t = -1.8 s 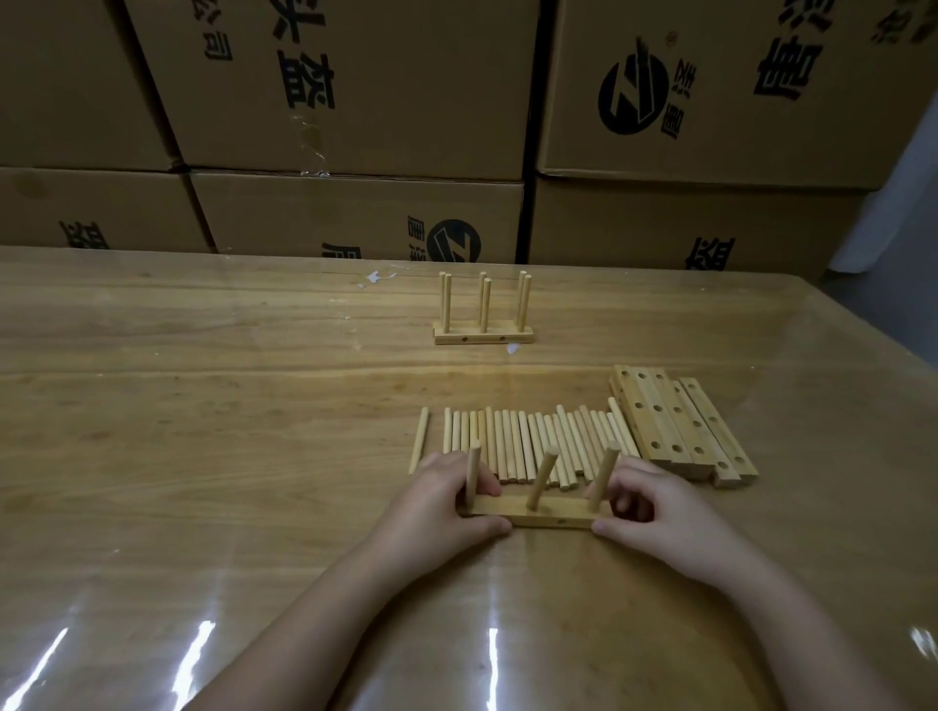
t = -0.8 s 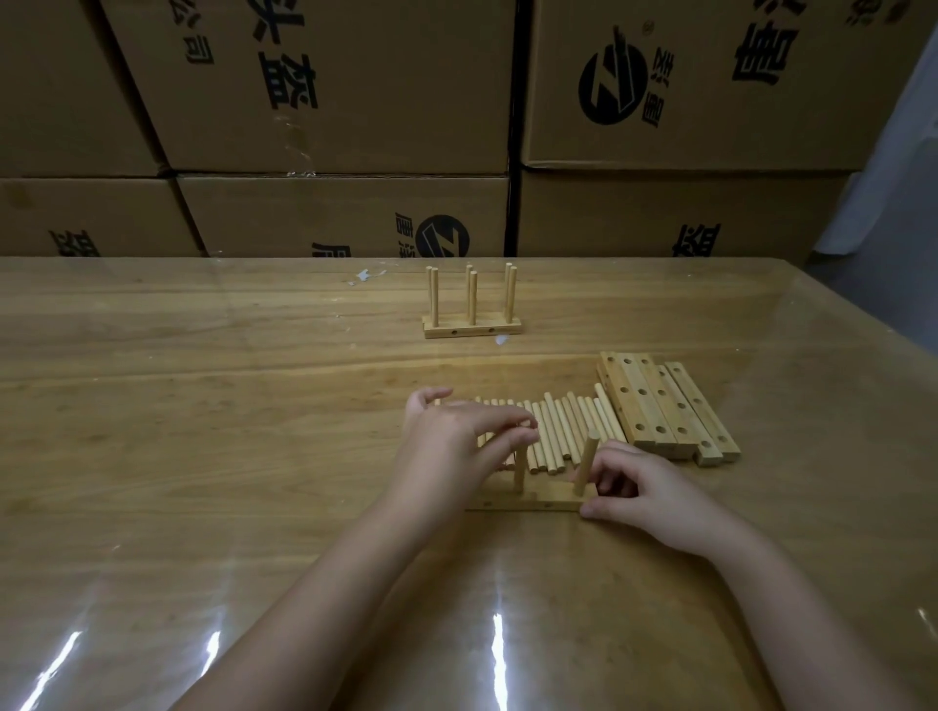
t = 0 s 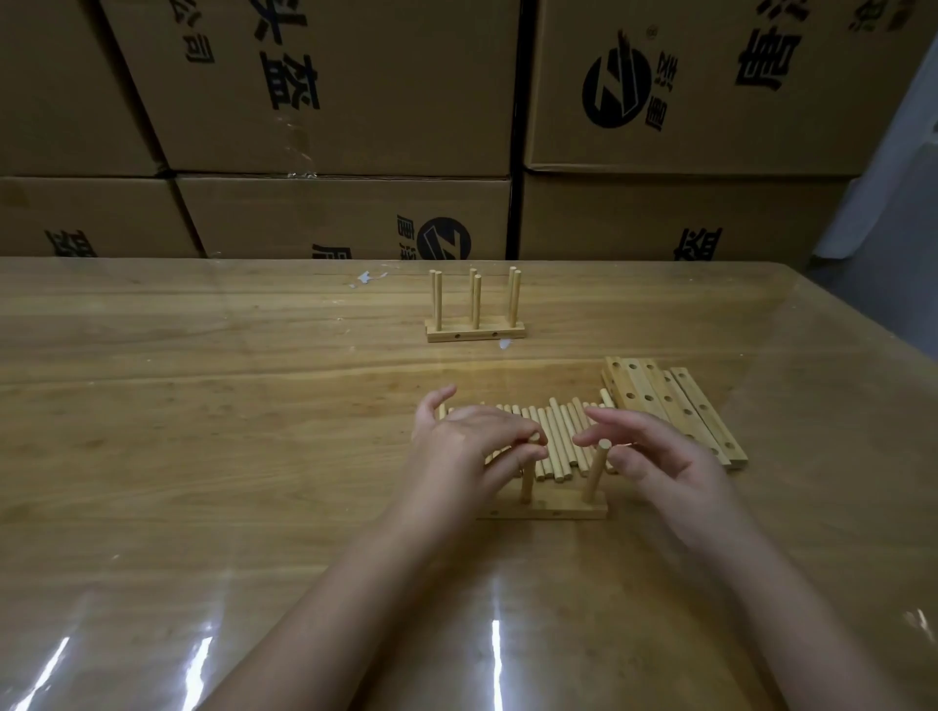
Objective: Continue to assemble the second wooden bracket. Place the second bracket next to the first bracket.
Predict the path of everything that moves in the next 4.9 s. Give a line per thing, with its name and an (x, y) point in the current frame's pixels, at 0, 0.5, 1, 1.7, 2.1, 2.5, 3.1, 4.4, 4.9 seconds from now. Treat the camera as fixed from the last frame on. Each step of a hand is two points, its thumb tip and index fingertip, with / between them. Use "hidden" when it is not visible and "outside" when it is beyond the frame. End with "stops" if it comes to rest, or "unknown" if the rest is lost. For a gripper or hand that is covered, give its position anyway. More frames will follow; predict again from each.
wooden bracket with three pegs: (531, 497) (528, 497) (529, 497) (528, 494) (528, 495) (521, 454) (472, 353) (474, 321) (478, 319)
left hand: (547, 448)/(545, 436) (549, 451)/(546, 439) (549, 455)/(547, 434) (463, 464)/(459, 468) (474, 513)/(465, 493) (459, 476)/(458, 459) (432, 369)/(429, 357) (464, 329)/(427, 325) (440, 343)/(424, 312)
right hand: (607, 453)/(582, 410) (600, 449)/(576, 443) (607, 451)/(583, 437) (658, 412)/(616, 416) (639, 426)/(608, 438) (645, 425)/(611, 440) (626, 432)/(604, 456) (626, 426)/(604, 455) (650, 419)/(633, 433)

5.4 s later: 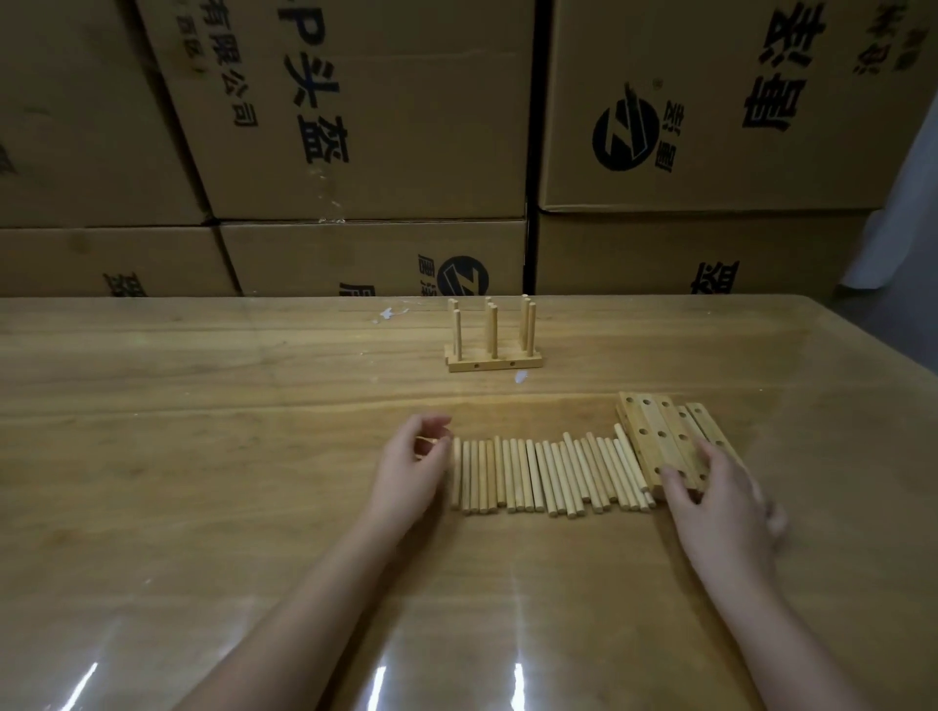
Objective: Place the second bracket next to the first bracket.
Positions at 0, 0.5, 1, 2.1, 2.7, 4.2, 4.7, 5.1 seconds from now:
wooden bar with holes: (684, 434) (694, 441) (718, 409) (403, 438) (402, 443) (398, 442) (461, 438) (457, 441)
thin wooden dowel: (433, 461) (433, 461) (433, 461) hidden (420, 457) (462, 479) (503, 455) (515, 455)
left hand: (445, 438)/(453, 419) (486, 482)/(503, 467) (487, 476)/(503, 472) (400, 428)/(435, 438) (396, 429)/(428, 438) (391, 429)/(420, 431) (458, 444)/(475, 461) (451, 440)/(467, 480)
right hand: (664, 464)/(696, 443) (724, 466)/(726, 452) (731, 446)/(737, 425) (544, 531)/(529, 521) (431, 524)/(424, 483) (483, 475)/(484, 430) (502, 463)/(498, 437) (507, 458)/(504, 433)

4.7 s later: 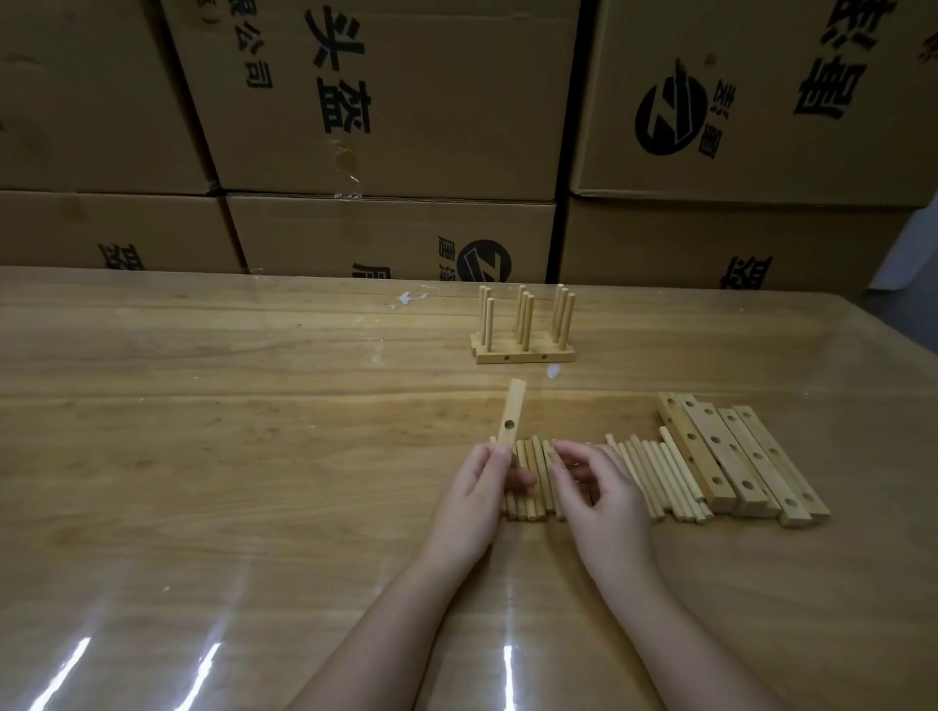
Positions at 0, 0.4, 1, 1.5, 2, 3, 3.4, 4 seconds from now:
wooden bar with holes: (506, 440) (505, 444) (525, 455) (530, 460) (539, 463) (494, 441) (508, 452) (503, 449)
thin wooden dowel: (557, 462) (569, 461) (584, 452) (599, 459) (604, 464) (569, 420) (580, 441) (579, 432)
left hand: (503, 445)/(520, 465) (498, 443)/(516, 487) (518, 456)/(539, 438) (526, 465)/(545, 440) (538, 477)/(539, 436) (485, 445)/(498, 422) (502, 453)/(516, 433) (498, 453)/(511, 427)
right hand: (552, 468)/(551, 441) (556, 463)/(554, 436) (568, 456)/(575, 442) (579, 453)/(582, 436) (581, 458)/(584, 446) (606, 443)/(597, 429) (606, 445)/(593, 444) (622, 447)/(596, 467)

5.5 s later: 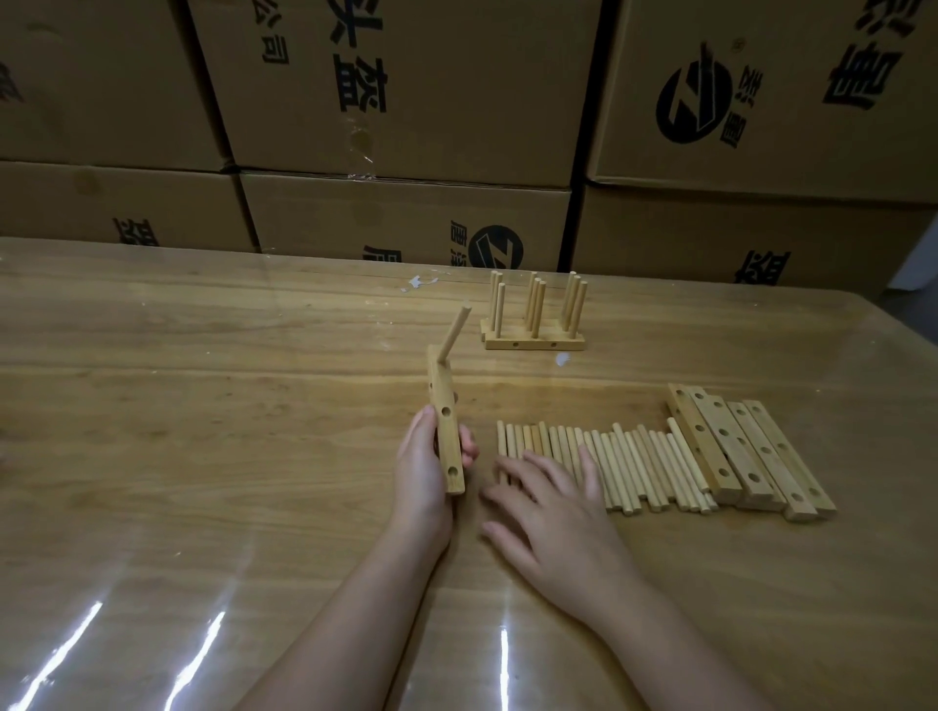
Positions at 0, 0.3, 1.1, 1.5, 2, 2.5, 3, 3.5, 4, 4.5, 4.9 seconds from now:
wooden bar with holes: (446, 419) (446, 420) (433, 418) (433, 418) (435, 418) (434, 418) (460, 421) (476, 424) stops
thin wooden dowel: (454, 334) (451, 334) (423, 337) (421, 337) (425, 336) (424, 337) (486, 338) (534, 359) (543, 366) (554, 376) (543, 365)
thin wooden dowel: (501, 444) (481, 445) (466, 453) (480, 471) (478, 463) (499, 448) (516, 429) (525, 430) (529, 435) stops
left hand: (430, 405)/(462, 398) (431, 406)/(463, 399) (419, 408)/(450, 397) (420, 408)/(448, 398) (421, 408)/(451, 397) (421, 407)/(450, 398) (445, 407)/(478, 409) (470, 413)/(492, 415) (479, 417)/(496, 418) (486, 420)/(497, 418) (477, 416)/(496, 418)
right hand: (482, 519)/(478, 487) (489, 520)/(468, 493) (472, 522)/(450, 483) (477, 517)/(490, 498) (466, 509)/(454, 479) (514, 470)/(516, 468) (547, 446)/(543, 433) (562, 443)/(549, 422) (566, 447)/(551, 425) (571, 452)/(553, 432) (553, 453)/(559, 409)

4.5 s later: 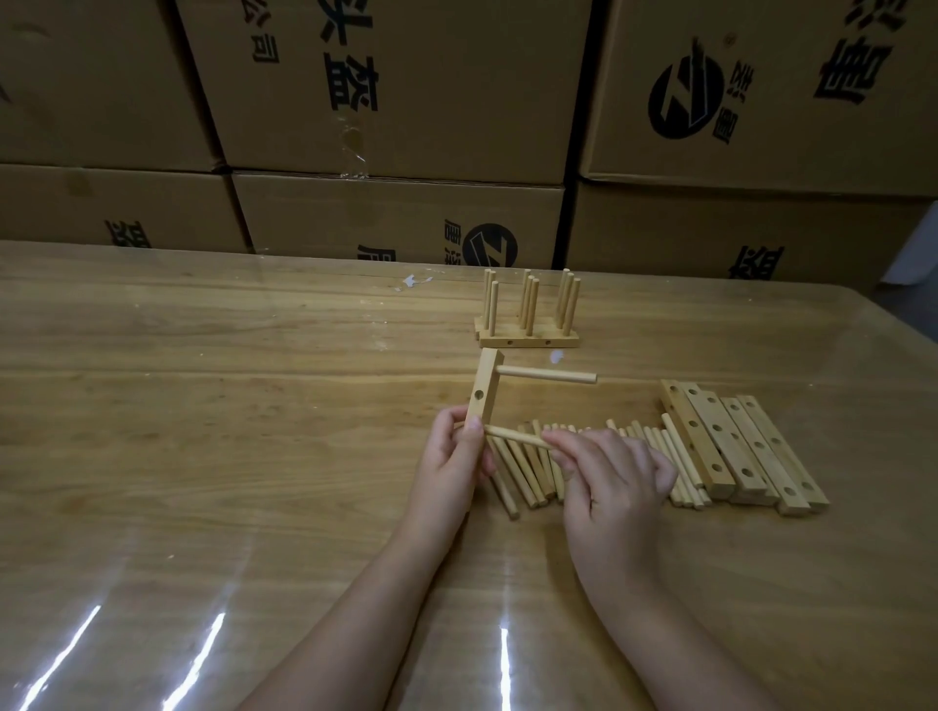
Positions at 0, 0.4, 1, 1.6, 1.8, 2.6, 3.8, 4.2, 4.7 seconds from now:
wooden bar with holes: (476, 425) (472, 422) (474, 424) (490, 434) (490, 434) (483, 425) (470, 423) (417, 420) (412, 421)
thin wooden dowel: (547, 374) (536, 363) (546, 376) (566, 400) (565, 402) (553, 388) (532, 373) (428, 334) (405, 338)
thin wooden dowel: (526, 438) (527, 431) (532, 440) (536, 457) (535, 458) (531, 454) (524, 437) (444, 387) (425, 376)
thin wooden dowel: (501, 487) (501, 487) (501, 487) (501, 487) (501, 487) (501, 487) (501, 487) (491, 465) (512, 445)
left hand: (478, 418)/(490, 417) (469, 414)/(489, 416) (477, 415)/(493, 408) (483, 412)/(494, 477) (483, 414)/(494, 477) (475, 414)/(491, 474) (458, 403)/(480, 471) (393, 395)/(445, 407) (395, 397)/(431, 409)
right hand: (563, 449)/(545, 429) (545, 450)/(550, 407) (549, 446)/(543, 441) (536, 459)/(530, 451) (535, 461)/(529, 453) (522, 457)/(522, 440) (563, 447)/(549, 429) (487, 507)/(481, 483) (529, 466)/(528, 427)

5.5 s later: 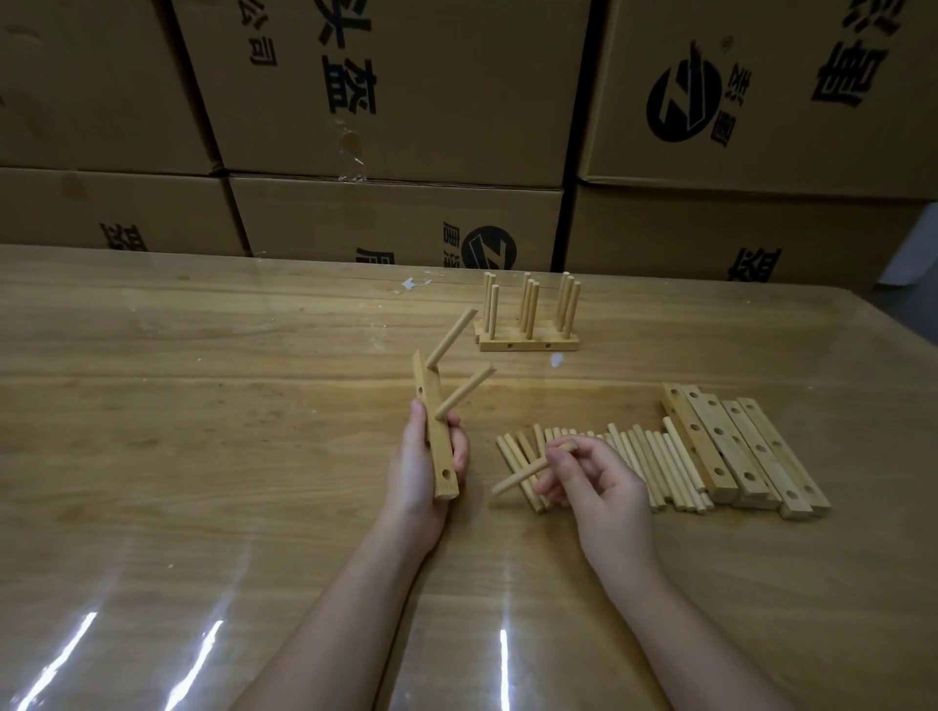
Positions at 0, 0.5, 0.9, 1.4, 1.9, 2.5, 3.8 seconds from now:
wooden bar with holes: (435, 424) (438, 424) (441, 423) (466, 428) (458, 427) (467, 431) (455, 430)
thin wooden dowel: (451, 337) (453, 338) (458, 337) (470, 338) (474, 342) (510, 354) (486, 351)
thin wooden dowel: (465, 393) (467, 392) (471, 391) (495, 384) (494, 390) (522, 414) (504, 402)
thin wooden dowel: (531, 469) (530, 497) (529, 499) (541, 455) (496, 471) (502, 486) (518, 461)
left hand: (418, 398)/(461, 422) (422, 397)/(464, 423) (424, 398)/(466, 424) (453, 402)/(493, 421) (445, 398)/(483, 423) (462, 403)/(495, 446) (446, 400)/(477, 451)
right hand: (546, 455)/(539, 451) (548, 455)/(539, 460) (551, 454)/(543, 464) (583, 436)/(558, 440) (505, 485)/(477, 460) (506, 485)/(498, 477) (572, 445)/(557, 431)

